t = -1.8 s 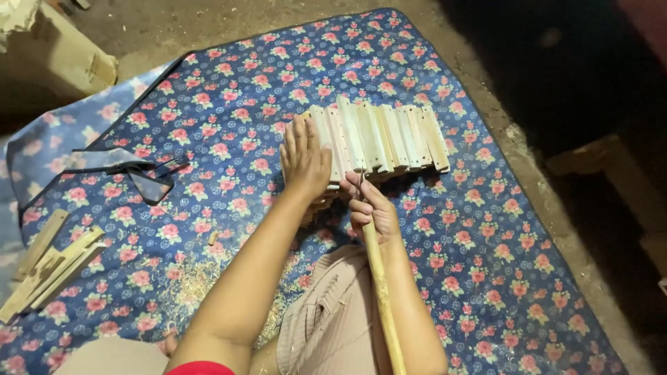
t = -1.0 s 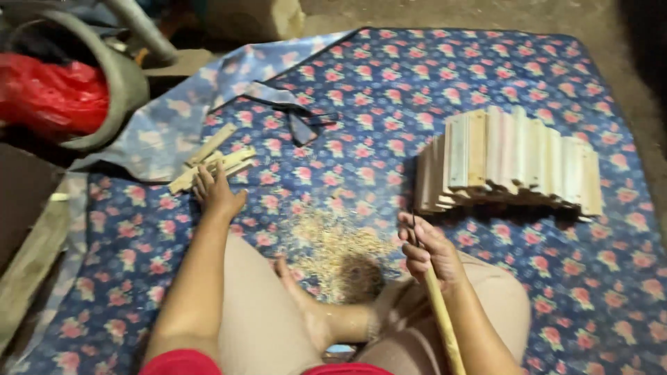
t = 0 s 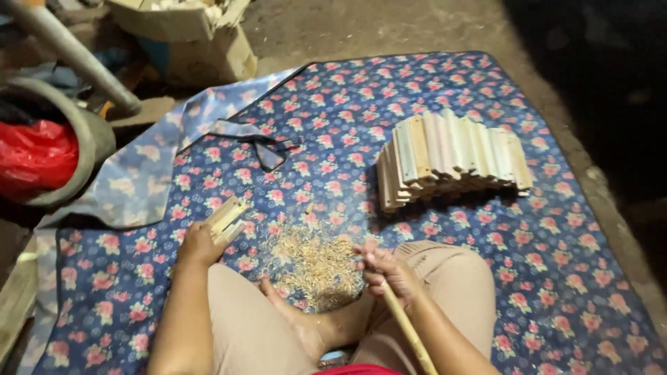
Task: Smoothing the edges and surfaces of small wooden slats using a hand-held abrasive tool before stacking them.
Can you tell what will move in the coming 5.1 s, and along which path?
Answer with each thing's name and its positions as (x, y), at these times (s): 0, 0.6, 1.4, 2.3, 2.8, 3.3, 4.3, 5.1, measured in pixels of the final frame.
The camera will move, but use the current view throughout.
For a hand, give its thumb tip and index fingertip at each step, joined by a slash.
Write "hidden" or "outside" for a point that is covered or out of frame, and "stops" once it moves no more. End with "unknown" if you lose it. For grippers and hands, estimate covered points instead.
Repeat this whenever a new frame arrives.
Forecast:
knife with long wooden handle: (400, 316) (414, 349) (402, 372) outside outside outside (402, 372) outside
small wooden slat with holes: hidden (264, 267) (316, 314) (336, 328) (337, 329) (337, 328) (319, 324) (319, 340)
small bunch of wooden slats: (223, 222) (212, 264) stops
left hand: (224, 241)/(211, 227) (259, 254)/(254, 251) (313, 302)/(314, 300) (335, 322)/(336, 299) (333, 323)/(334, 322) (338, 320)/(336, 320) (319, 297)/(328, 292) (327, 304)/(335, 311)
right hand: (369, 255)/(358, 248) (387, 288)/(376, 278) (368, 314)/(356, 296) (343, 322)/(338, 290) (342, 321)/(337, 291) (361, 306)/(351, 288) (366, 300)/(354, 280) (345, 320)/(336, 298)

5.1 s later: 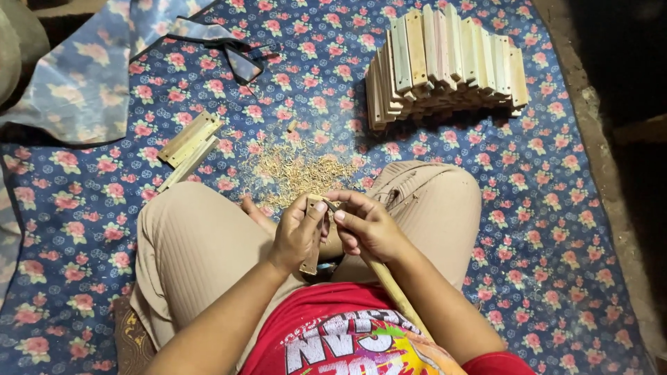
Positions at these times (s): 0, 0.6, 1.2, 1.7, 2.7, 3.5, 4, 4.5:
knife with long wooden handle: (384, 275) (383, 273) (382, 273) (392, 266) (382, 270) (385, 271) (389, 270) (399, 262)
small wooden slat with holes: (313, 234) (313, 236) (316, 238) (322, 239) (326, 227) (326, 224) (324, 223) (332, 232)
left hand: (321, 201)/(329, 208) (320, 203)/(325, 206) (320, 201)/(324, 205) (327, 211)/(336, 198) (327, 205)/(329, 192) (325, 205)/(326, 191) (331, 206)/(332, 190) (328, 206)/(337, 195)
right hand: (339, 216)/(330, 197) (340, 211)/(329, 194) (341, 214)/(329, 194) (362, 202)/(352, 186) (339, 214)/(333, 187) (342, 214)/(337, 188) (351, 212)/(341, 187) (367, 195)/(359, 178)

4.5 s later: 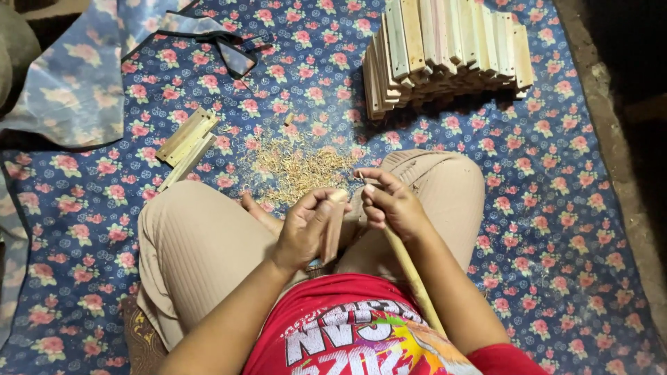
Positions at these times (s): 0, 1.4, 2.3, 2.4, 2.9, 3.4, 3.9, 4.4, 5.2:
knife with long wooden handle: (402, 256) (387, 267) (393, 261) (393, 262) (383, 269) (385, 268) (390, 268) (386, 273) (406, 265)
small wooden slat with holes: (333, 227) (317, 225) (324, 232) (322, 233) (318, 225) (320, 225) (321, 238) (322, 225) (335, 192)
left hand: (329, 201)/(338, 189) (327, 197)/(332, 201) (333, 206)/(331, 195) (321, 196)/(324, 188) (334, 206)/(328, 190) (334, 208)/(326, 193) (335, 204)/(334, 198) (331, 208)/(328, 192) (294, 180)/(289, 165)
right hand: (368, 189)/(360, 171) (348, 210)/(340, 186) (356, 201)/(346, 185) (358, 202)/(346, 182) (347, 216)/(339, 185) (346, 214)/(337, 186) (353, 212)/(345, 195) (342, 215)/(337, 186) (376, 190)/(366, 178)

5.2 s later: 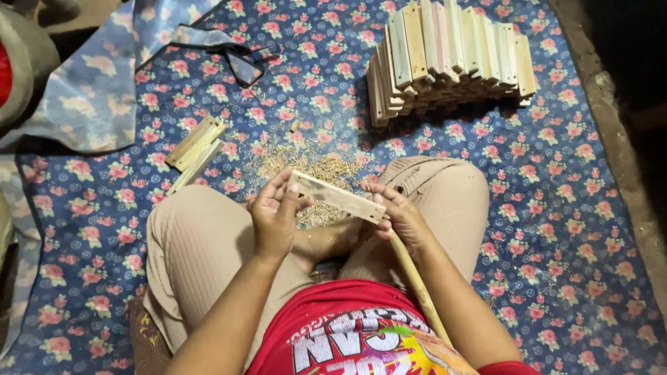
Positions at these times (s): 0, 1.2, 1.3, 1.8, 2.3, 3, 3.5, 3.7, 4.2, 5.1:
knife with long wooden handle: (409, 269) (394, 276) (389, 275) (408, 268) (387, 274) (418, 268) (426, 261) (409, 266) (408, 268) (389, 273)
small wooden slat with holes: (337, 197) (320, 205) (323, 205) (329, 201) (329, 191) (333, 194) (364, 197) (345, 205) (334, 213) (330, 214)
left hand: (297, 186)/(292, 171) (329, 209)/(325, 198) (332, 212)/(329, 200) (336, 209)/(328, 202) (323, 204)/(325, 197) (326, 204)/(317, 201) (345, 232)/(333, 219) (334, 208)/(349, 194) (353, 241)/(340, 202) (340, 216)/(338, 186)
right hand: (377, 194)/(368, 183) (347, 214)/(343, 184) (342, 218)/(339, 186) (370, 199)/(363, 181) (342, 216)/(339, 185) (380, 195)/(375, 176) (399, 178)/(397, 155) (370, 195)/(370, 161) (371, 199)/(366, 167) (345, 215)/(342, 183)

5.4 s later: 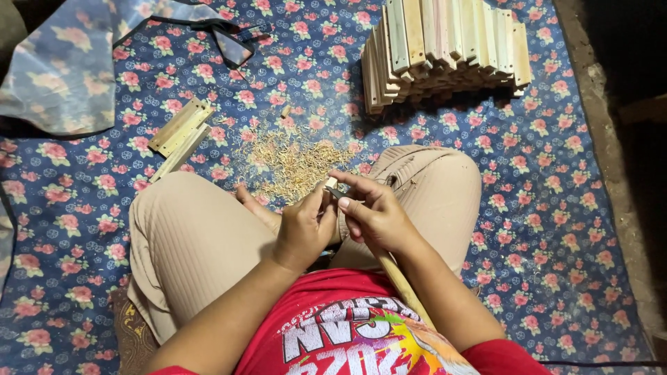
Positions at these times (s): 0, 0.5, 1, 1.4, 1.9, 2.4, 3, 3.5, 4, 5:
knife with long wooden handle: (385, 260) (392, 258) (398, 260) (381, 264) (383, 261) (390, 261) (379, 263) stops
small wooden slat with holes: (324, 206) (329, 207) (315, 218) (314, 218) (313, 219) (308, 217) (316, 218) (317, 216) (319, 217) (312, 223)
left hand: (330, 206)/(331, 177) (338, 205)/(337, 185) (318, 191)/(329, 188) (328, 198)/(329, 191) (328, 196)/(328, 198) (309, 182)/(315, 174) (321, 191)/(326, 182) (319, 191)/(327, 186) (321, 194)/(327, 189) (322, 190)/(332, 197)
right hand: (343, 203)/(336, 176) (354, 197)/(343, 175) (365, 193)/(355, 170) (341, 208)/(333, 182) (343, 206)/(333, 187) (354, 198)/(345, 170) (338, 205)/(331, 175) (338, 205)/(330, 176) (341, 200)/(330, 179) (341, 206)/(331, 182)

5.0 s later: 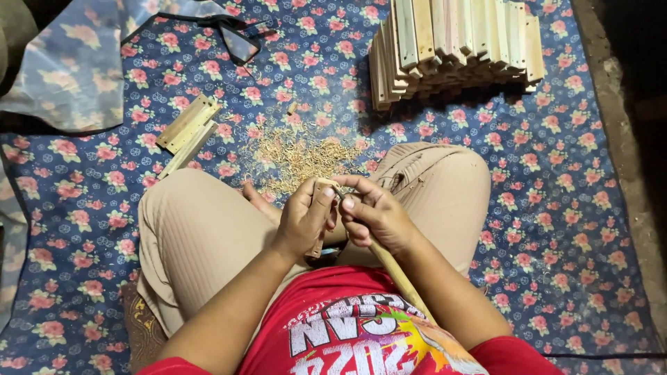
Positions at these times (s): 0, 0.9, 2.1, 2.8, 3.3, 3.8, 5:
knife with long wooden handle: (386, 258) (398, 254) (391, 257) (401, 235) (440, 172) (418, 149) (415, 196)
small wooden slat with holes: (318, 219) (325, 235) (329, 224) (340, 227) (368, 86) (364, 87) (395, 74)
left hand: (328, 186)/(337, 193) (327, 206)/(338, 215) (341, 205)/(346, 203) (331, 231)/(328, 236) (355, 95)/(352, 90) (354, 95)/(352, 93) (245, 122)/(236, 111)
right hand: (347, 202)/(337, 179) (362, 191)/(352, 173) (354, 198)/(343, 175) (367, 181)/(364, 172) (440, 98)/(433, 88) (415, 88)/(419, 80) (389, 122)/(386, 114)

